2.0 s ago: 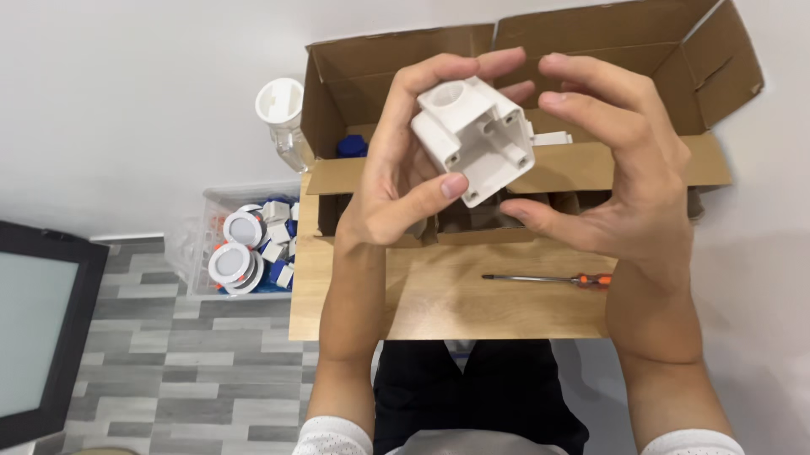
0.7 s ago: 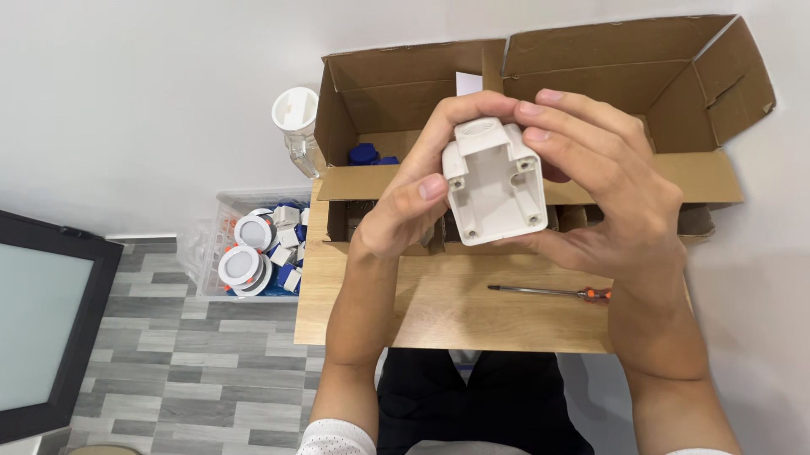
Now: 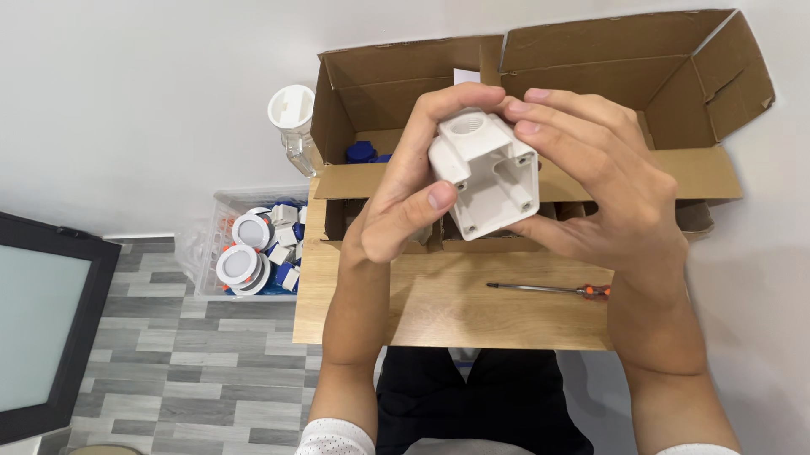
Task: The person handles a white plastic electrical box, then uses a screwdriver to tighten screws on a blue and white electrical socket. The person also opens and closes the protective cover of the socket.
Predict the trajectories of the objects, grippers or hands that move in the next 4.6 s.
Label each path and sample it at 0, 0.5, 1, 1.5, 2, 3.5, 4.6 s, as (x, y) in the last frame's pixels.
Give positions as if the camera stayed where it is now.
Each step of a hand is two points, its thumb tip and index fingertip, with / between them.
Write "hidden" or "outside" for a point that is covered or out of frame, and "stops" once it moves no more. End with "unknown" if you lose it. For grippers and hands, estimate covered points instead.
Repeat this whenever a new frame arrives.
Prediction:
white plastic electrical box: (485, 173) (484, 172) (475, 157) (485, 173) (493, 175) (511, 157) (515, 157)
left hand: (446, 192)/(491, 97) (457, 198)/(492, 97) (482, 216)/(465, 80) (503, 201)/(498, 125) (474, 200)/(478, 111) (503, 178)/(477, 165) (499, 184)/(483, 170)
right hand: (492, 200)/(523, 131) (485, 191)/(519, 130) (478, 225)/(522, 124) (485, 210)/(528, 126) (508, 183)/(532, 123) (534, 201)/(530, 105) (537, 199)/(533, 103)

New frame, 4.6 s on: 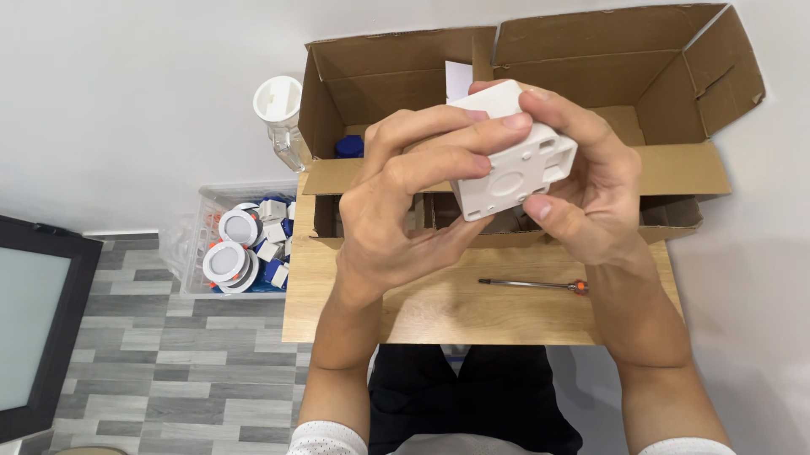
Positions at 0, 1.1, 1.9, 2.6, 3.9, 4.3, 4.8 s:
white plastic electrical box: (511, 154) (511, 155) (509, 151) (508, 154) (532, 152) stops
left hand: (495, 182)/(479, 168) (500, 184)/(484, 170) (497, 174)/(483, 167) (498, 181)/(483, 169) (512, 158)/(522, 157) (522, 160)/(529, 158) (528, 165)/(530, 158)
right hand: (533, 198)/(530, 98) (526, 197)/(532, 98) (516, 196)/(520, 96) (521, 192)/(525, 98) (532, 172)/(515, 116) (536, 178)/(520, 122) (537, 180)/(521, 126)

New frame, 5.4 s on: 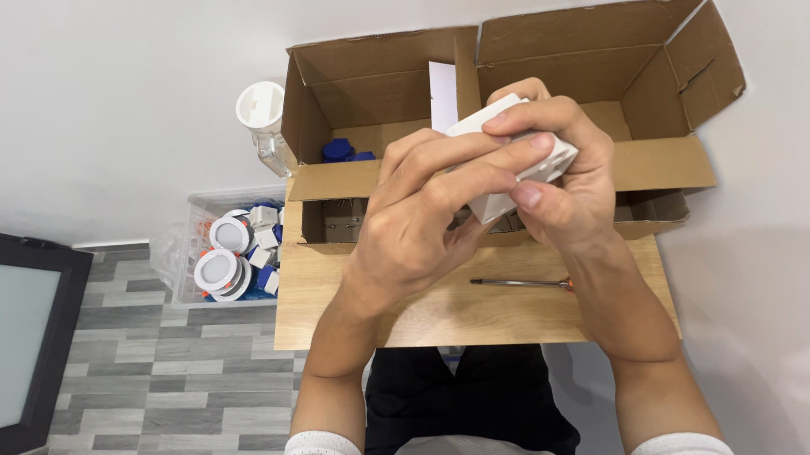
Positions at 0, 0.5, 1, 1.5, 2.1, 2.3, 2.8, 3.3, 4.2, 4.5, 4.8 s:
white plastic electrical box: (513, 159) (511, 159) (511, 159) (509, 157) (509, 158) (509, 159) (508, 159) (506, 157) (503, 154) (504, 153) (496, 138)
left hand: (495, 167)/(510, 168) (497, 169)/(509, 171) (505, 170)/(509, 168) (507, 170)/(507, 164) (511, 172)/(511, 160) (503, 170)/(508, 163) (505, 171)/(506, 162) (509, 172)/(505, 161) (505, 170)/(498, 151) (502, 168)/(489, 142) (492, 141)/(490, 112)
right hand: (520, 185)/(501, 130) (518, 186)/(494, 131) (515, 187)/(498, 131) (513, 185)/(496, 130) (513, 183)/(496, 129) (518, 183)/(494, 130) (520, 180)/(493, 127) (513, 181)/(490, 126) (501, 174)/(483, 119) (511, 167)/(484, 103) (524, 125)/(498, 86)

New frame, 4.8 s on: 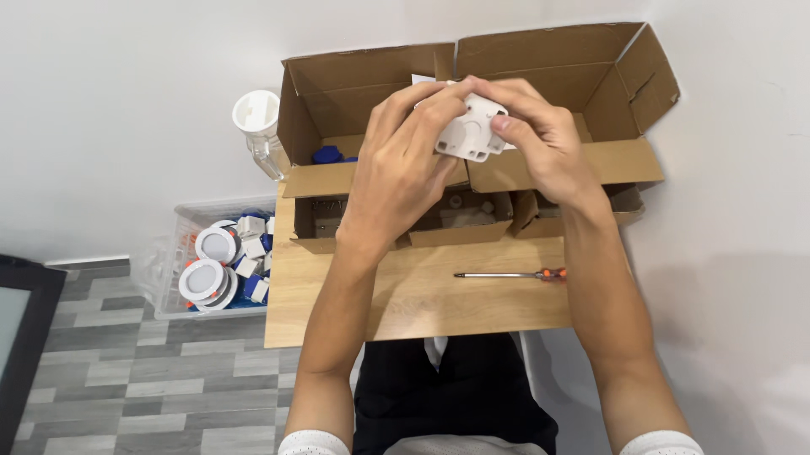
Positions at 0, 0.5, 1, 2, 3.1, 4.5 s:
white plastic electrical box: (471, 128) (488, 119) (470, 138) hidden hidden hidden
blue and white electrical socket: (257, 289) (257, 289) (257, 289) (257, 289) (268, 283) (424, 300)
left hand: (468, 129)/(465, 101) (442, 365)/(432, 340) outside outside (274, 295)/(260, 274) (444, 313)/(421, 270)
right hand: (495, 117)/(472, 85) (521, 111)/(512, 118) (510, 139)/(492, 138) (457, 307)/(456, 307) (451, 292)/(450, 297) (418, 314)/(427, 277)

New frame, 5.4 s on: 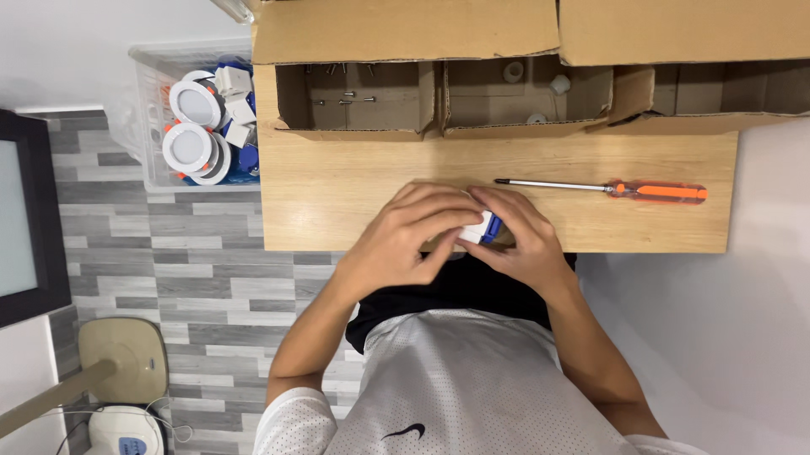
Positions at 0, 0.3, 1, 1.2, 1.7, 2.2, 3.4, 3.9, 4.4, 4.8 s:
blue and white electrical socket: (478, 226) (482, 231) (479, 235) (480, 239) (477, 241) (483, 246) (472, 240) stops
small white threaded cable gland nut: hidden hidden hidden hidden hidden hidden (449, 124) (424, 119) (436, 126) (478, 116)
left hand: (463, 227)/(480, 218) (476, 223)/(480, 215) (477, 227)/(473, 209) (474, 237)/(489, 217) (478, 239)/(469, 211) (471, 230)/(474, 214) (460, 143)/(460, 112) (409, 133)/(423, 97) (415, 123)/(441, 113) (502, 140)/(489, 132)

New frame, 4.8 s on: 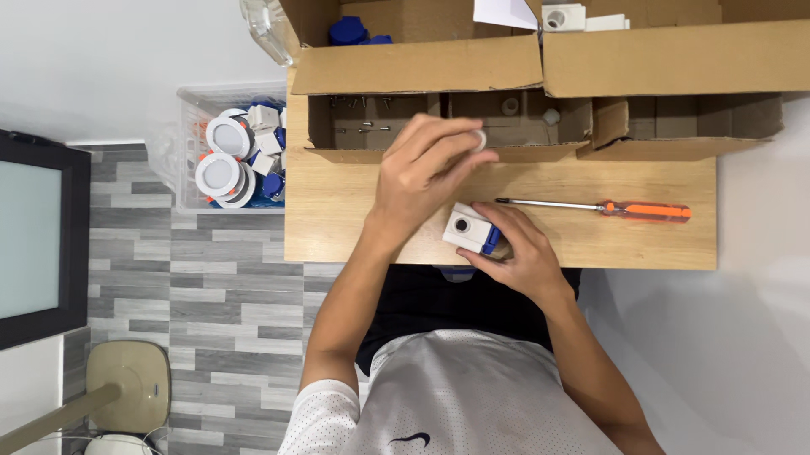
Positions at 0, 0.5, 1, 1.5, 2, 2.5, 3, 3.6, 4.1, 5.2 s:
blue and white electrical socket: (471, 230) (479, 235) (478, 234) (455, 211) stops
small white threaded cable gland nut: (477, 139) (486, 122) (494, 106) stops
orange-handled screwdriver: (594, 207) (594, 207) (595, 208) (607, 220) (585, 246) (579, 247) stops
left hand: (496, 153)/(483, 146) (488, 175)/(496, 168) (484, 253)/(499, 234) (468, 228)/(475, 204) stops
right hand: (463, 247)/(476, 205) (465, 248)/(481, 207) (616, 225)/(643, 192) (641, 236)/(661, 224) (634, 259)/(633, 244) (626, 255)/(619, 244) (609, 272)/(619, 254) (616, 261)/(624, 252) (619, 253)/(622, 243) (628, 250)/(617, 240)

